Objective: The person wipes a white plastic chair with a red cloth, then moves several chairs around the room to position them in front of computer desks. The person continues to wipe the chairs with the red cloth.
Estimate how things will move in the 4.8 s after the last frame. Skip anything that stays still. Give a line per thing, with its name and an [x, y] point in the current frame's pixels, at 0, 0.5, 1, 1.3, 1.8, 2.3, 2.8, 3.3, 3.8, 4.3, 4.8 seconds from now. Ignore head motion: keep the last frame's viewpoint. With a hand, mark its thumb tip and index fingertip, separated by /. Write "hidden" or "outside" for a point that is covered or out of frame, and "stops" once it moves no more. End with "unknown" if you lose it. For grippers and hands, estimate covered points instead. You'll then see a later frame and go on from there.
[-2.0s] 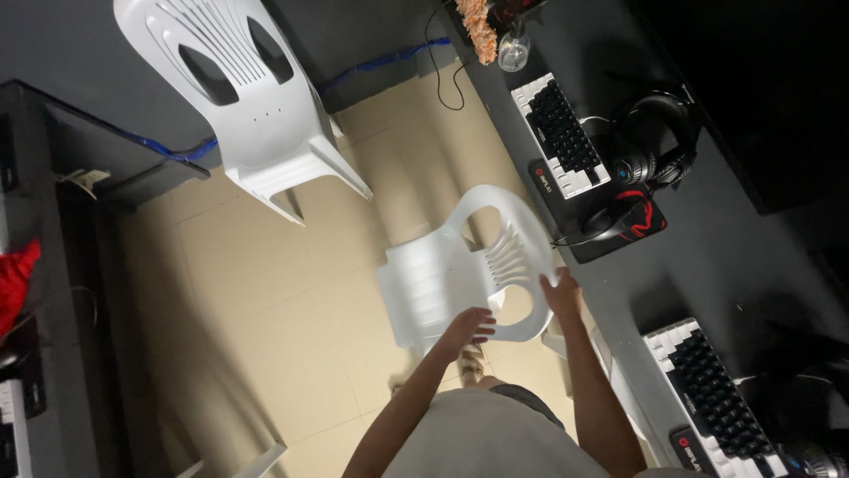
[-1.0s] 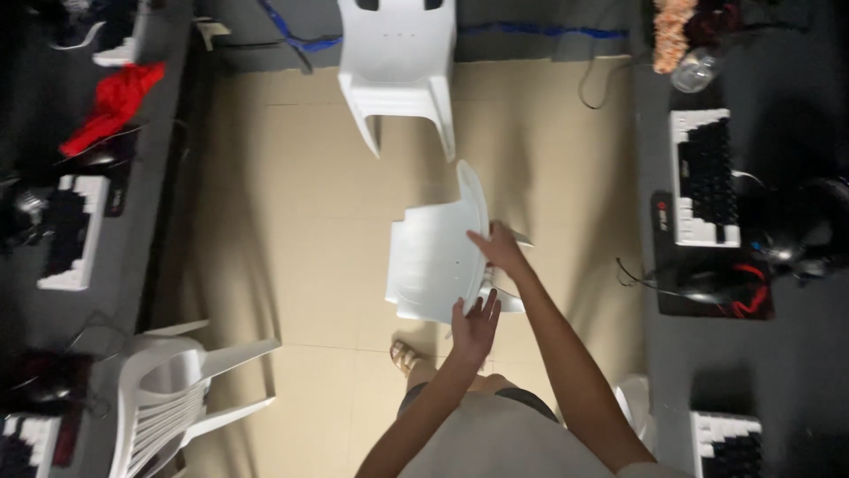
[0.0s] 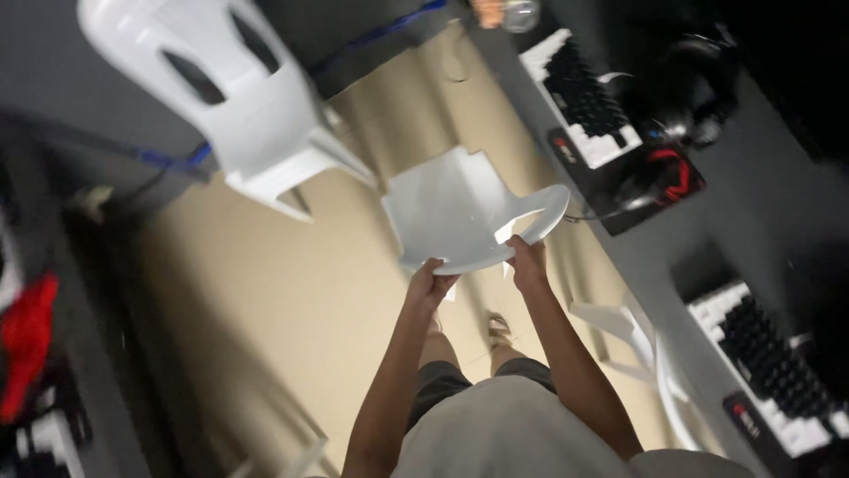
white plastic chair: [467, 219] [503, 208] [509, 196] [514, 189] [515, 196] [518, 194] [480, 117] stops
left hand: [440, 260]/[445, 256] [450, 214]/[454, 216] [464, 174]/[468, 172] [476, 153]/[479, 155] [491, 145]/[496, 145] [500, 139]/[501, 136] [476, 147]/[482, 143] [304, 156]/[315, 151] [198, 237]/[207, 230] [221, 183]/[229, 180] [248, 174]/[232, 178]
right hand: [509, 241]/[513, 234] [507, 258]/[516, 254] [511, 227]/[510, 221] [563, 232]/[552, 226] [557, 241]/[553, 237] [574, 221]/[564, 217] [506, 175]/[499, 170] [338, 145]/[338, 146] [210, 211]/[212, 219] [267, 123]/[270, 129] [311, 118]/[330, 111]

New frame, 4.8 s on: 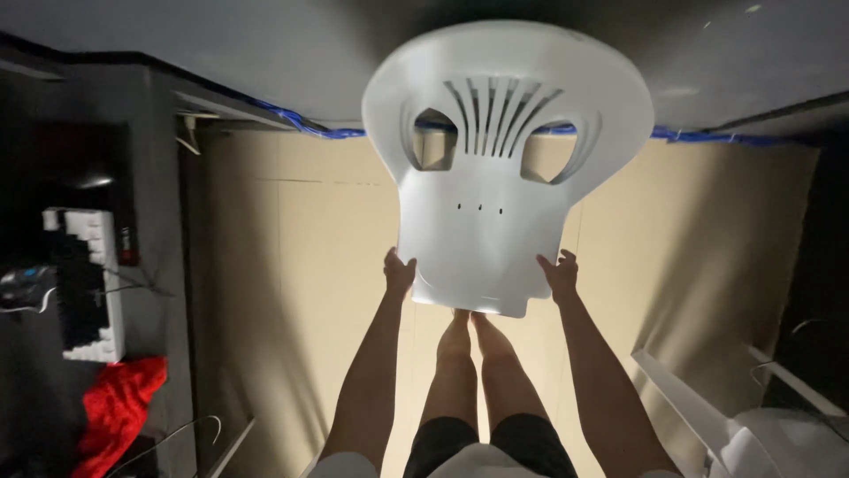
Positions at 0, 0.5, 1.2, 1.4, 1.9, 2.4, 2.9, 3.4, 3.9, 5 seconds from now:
white plastic chair: [484, 186] [482, 182] [487, 172] [485, 163] [493, 187] [482, 195] [480, 209] [464, 215] [476, 245] outside
left hand: [416, 258]/[392, 245] [417, 241]/[398, 243] [417, 234]/[406, 241] [413, 234]/[400, 239] [404, 274]/[390, 277] [376, 284]/[370, 294] [419, 198]/[376, 159] [362, 134]/[376, 127] [412, 171]/[416, 147] outside
right hand: [537, 255]/[561, 250] [528, 249]/[547, 252] [531, 242]/[543, 243] [546, 230]/[551, 247] [594, 268]/[586, 286] [595, 296]/[597, 307] [599, 284]/[595, 295] [559, 278]/[573, 285] [534, 189]/[552, 195] outside

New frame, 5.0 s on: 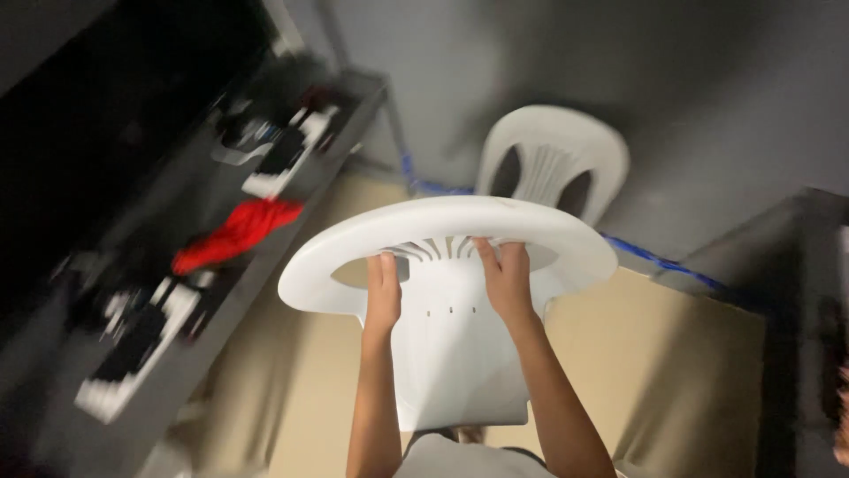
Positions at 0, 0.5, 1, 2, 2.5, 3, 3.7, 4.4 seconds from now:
white plastic chair: [448, 292] [357, 393] [308, 425] [297, 418] [280, 418] [280, 418] [280, 418] hidden
white plastic chair: [547, 186] [547, 186] [547, 186] [547, 186] [547, 186] [547, 186] [547, 186] [526, 218]
left hand: [385, 253]/[382, 231] [202, 456]/[220, 406] outside/[185, 458] [157, 447]/[183, 435] [216, 427]/[241, 414] [337, 344]/[350, 336] [499, 264]/[499, 270] [473, 258]/[459, 245]
right hand: [478, 240]/[490, 222] [312, 363]/[316, 348] [267, 380]/[263, 381] [229, 362]/[241, 365] [255, 391]/[265, 381] [375, 334]/[377, 330] [547, 291]/[547, 290] [538, 281]/[560, 284]

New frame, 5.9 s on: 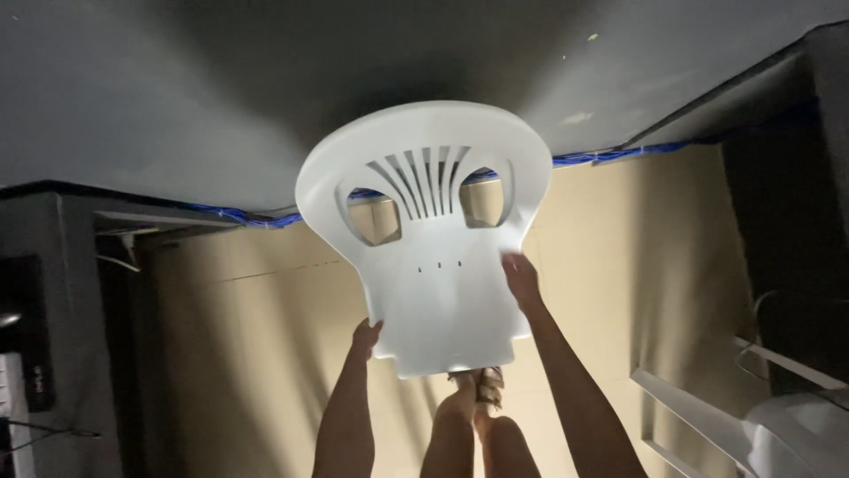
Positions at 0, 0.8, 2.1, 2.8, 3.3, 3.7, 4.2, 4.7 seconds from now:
white plastic chair: [435, 246] [449, 246] [437, 287] outside outside outside outside [259, 429]
left hand: [387, 316]/[379, 313] [400, 277]/[397, 270] [286, 256]/[316, 248] outside unknown
right hand: [504, 257]/[505, 254] [505, 139]/[495, 148] [537, 222]/[526, 206] unknown

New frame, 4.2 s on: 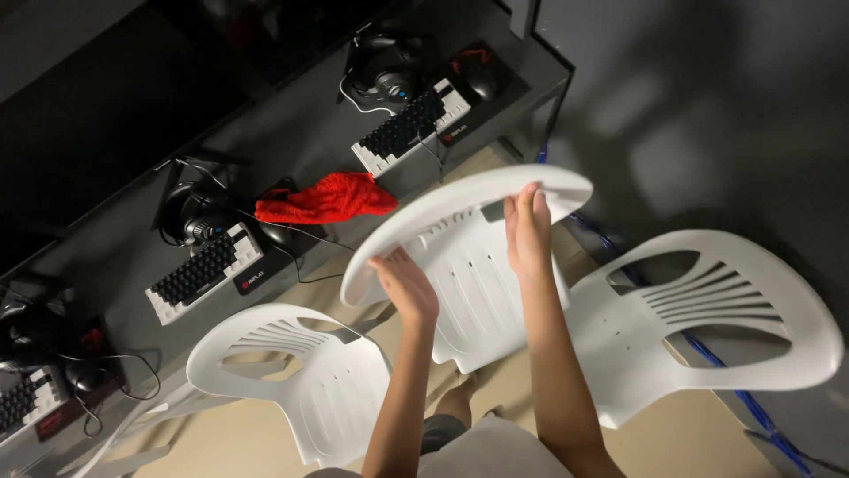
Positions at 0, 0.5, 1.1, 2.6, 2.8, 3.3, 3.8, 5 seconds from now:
white plastic chair: [464, 259] [461, 265] [456, 251] [488, 253] [484, 245] [482, 244] [482, 244] hidden
red cloth: [328, 200] [328, 200] [328, 200] [328, 200] [343, 210] [349, 220] [415, 218] outside
left hand: [368, 266]/[379, 235] [396, 259]/[399, 249] [394, 235]/[397, 235] [404, 219]/[396, 203] [389, 228]/[386, 215] [378, 210]/[375, 197] [412, 225]/[398, 211] outside
right hand: [539, 191]/[514, 180] [499, 211]/[488, 209] [481, 182]/[471, 187] [459, 225]/[468, 219] [432, 219]/[437, 196] [439, 240]/[441, 217] [420, 235]/[424, 195] outside

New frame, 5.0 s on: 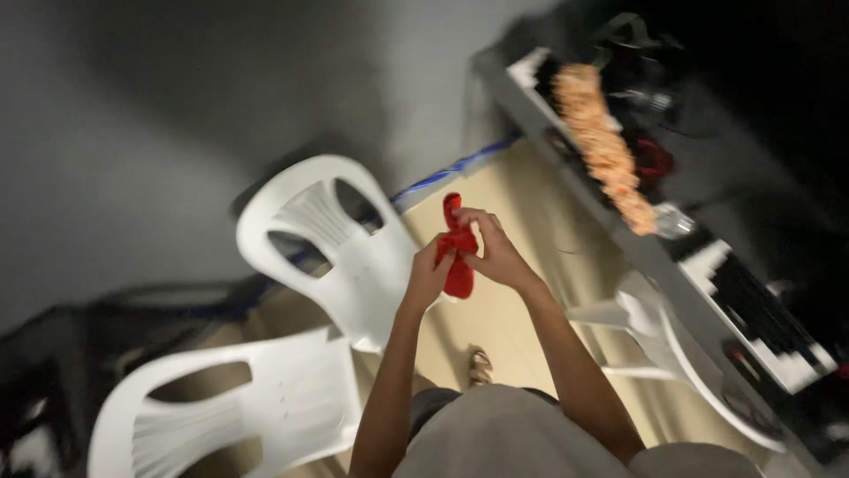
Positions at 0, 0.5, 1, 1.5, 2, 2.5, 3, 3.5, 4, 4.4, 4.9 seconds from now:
red cloth: [458, 247] [596, 237] [630, 219] [610, 212] [610, 220] [592, 179] [559, 151] [531, 128] [551, 145] [564, 157] [589, 199]
clear spray bottle with black nozzle: [674, 220] [674, 220] [674, 220] [674, 220] [674, 220] [686, 223] [586, 212] [560, 220] [592, 240] [611, 256] [611, 270]
left hand: [450, 248]/[450, 237] [574, 228]/[577, 208] [634, 190]/[634, 193] [628, 177]/[628, 178] [614, 217]/[615, 210] [591, 156]/[598, 158] [552, 121]/[554, 125] [519, 99]/[527, 100] [534, 129]/[541, 122] [538, 165]/[541, 159] [554, 190]/[564, 186]
right hand: [465, 251]/[460, 221] [611, 227]/[613, 224] [648, 204]/[656, 197] [616, 236]/[626, 229] [690, 216]/[718, 219] [690, 211]/[732, 208] [578, 197]/[587, 170] [555, 197]/[552, 185] [586, 224]/[584, 210] [603, 238]/[597, 223] [599, 247]/[599, 231]

